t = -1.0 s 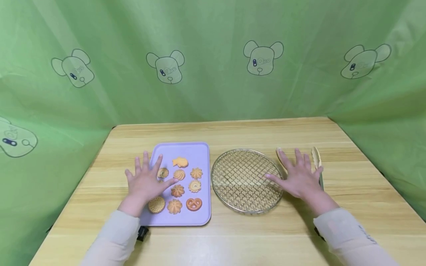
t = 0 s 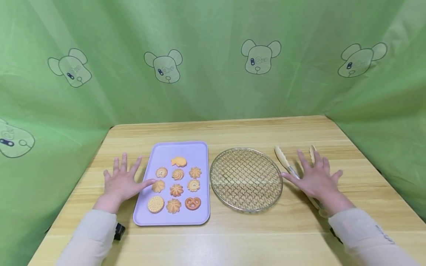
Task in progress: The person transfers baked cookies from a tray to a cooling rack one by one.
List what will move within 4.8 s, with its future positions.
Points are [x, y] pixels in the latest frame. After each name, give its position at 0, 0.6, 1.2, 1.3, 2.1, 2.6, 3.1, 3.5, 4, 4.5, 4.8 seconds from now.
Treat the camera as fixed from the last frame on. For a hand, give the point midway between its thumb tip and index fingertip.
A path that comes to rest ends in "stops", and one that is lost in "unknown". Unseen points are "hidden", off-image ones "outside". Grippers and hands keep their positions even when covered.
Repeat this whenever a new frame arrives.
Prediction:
metal tongs with cream tips: [294, 174] [294, 174] [294, 174] [294, 174] [294, 174] [294, 174] [295, 172] [295, 166] [286, 163] [275, 163] [265, 165]
right hand: [300, 160] [309, 161] [313, 163] [313, 163] [315, 168] [314, 175] [315, 174] [314, 161] [303, 155] [291, 154] [281, 155]

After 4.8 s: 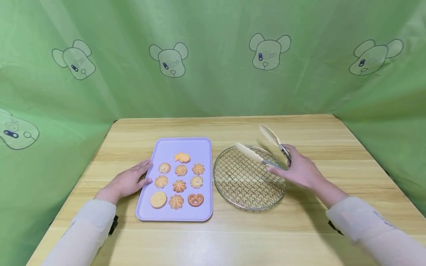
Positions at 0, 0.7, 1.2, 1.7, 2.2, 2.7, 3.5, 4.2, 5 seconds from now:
metal tongs with cream tips: [270, 164] [252, 172] [243, 182] [237, 192] [233, 199] [230, 199] [228, 197] [228, 195] [234, 181]
brown pretzel-shaped cookie: [196, 199] [196, 199] [196, 199] [196, 199] [196, 199] [196, 199] [196, 199] [194, 196] [201, 173]
right hand: [286, 154] [265, 160] [255, 169] [247, 178] [242, 186] [239, 189] [237, 190] [237, 189] [246, 175]

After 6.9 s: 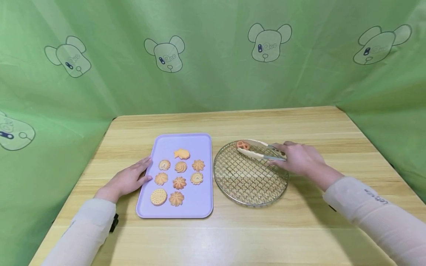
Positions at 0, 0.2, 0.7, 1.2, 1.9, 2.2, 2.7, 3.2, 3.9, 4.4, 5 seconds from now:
metal tongs with cream tips: [269, 158] [269, 158] [269, 158] [264, 160] [251, 167] [244, 172] [232, 177] [220, 186] [210, 197] [207, 200] [208, 200]
right hand: [280, 153] [281, 153] [282, 152] [279, 151] [267, 154] [258, 159] [244, 163] [232, 170] [222, 183] [219, 189] [219, 192]

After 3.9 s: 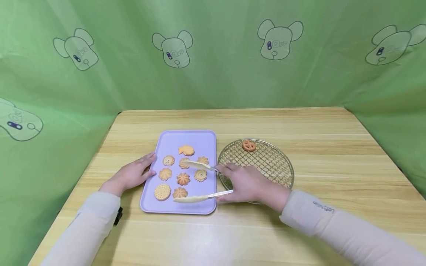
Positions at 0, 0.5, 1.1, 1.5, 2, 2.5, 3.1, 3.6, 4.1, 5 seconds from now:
metal tongs with cream tips: [214, 195] [211, 198] [212, 198] [212, 198] [212, 197] [214, 196] [221, 186] [230, 178] [242, 173] [263, 168]
flower-shaped ridged cookie: [180, 194] [180, 194] [180, 194] [180, 194] [180, 194] [181, 191] [188, 178] [197, 170] [209, 162] [231, 155]
right hand: [226, 181] [223, 188] [223, 190] [223, 191] [223, 190] [225, 189] [233, 179] [241, 173] [253, 168] [275, 163]

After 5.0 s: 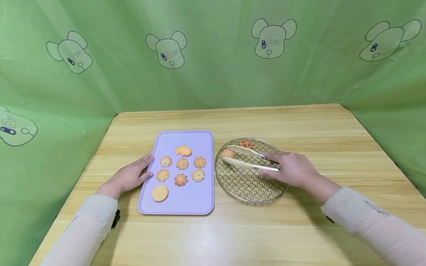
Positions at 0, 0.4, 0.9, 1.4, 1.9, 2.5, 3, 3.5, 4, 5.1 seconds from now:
metal tongs with cream tips: [260, 167] [270, 164] [279, 161] [288, 162] [290, 162] [290, 163] [287, 164] [279, 163] [265, 163] [233, 169]
flower-shaped ridged cookie: [228, 154] [238, 151] [249, 146] [258, 146] [261, 147] stops
right hand: [272, 162] [281, 160] [291, 157] [299, 157] [302, 157] [303, 155] [302, 154] [294, 153] [279, 153] [246, 157]

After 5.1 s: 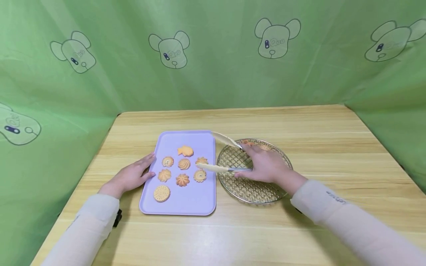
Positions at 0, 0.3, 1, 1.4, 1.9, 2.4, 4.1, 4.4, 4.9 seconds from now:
metal tongs with cream tips: [235, 170] [225, 172] [208, 180] [199, 188] [193, 194] [189, 195] [203, 183] [209, 180] [222, 175]
round patterned biscuit: [162, 194] [162, 194] [162, 194] [162, 194] [162, 194] [162, 194] [173, 177] [179, 173] [193, 167]
right hand: [248, 157] [238, 159] [221, 167] [211, 176] [205, 183] [201, 186] [214, 175] [220, 173] [234, 169]

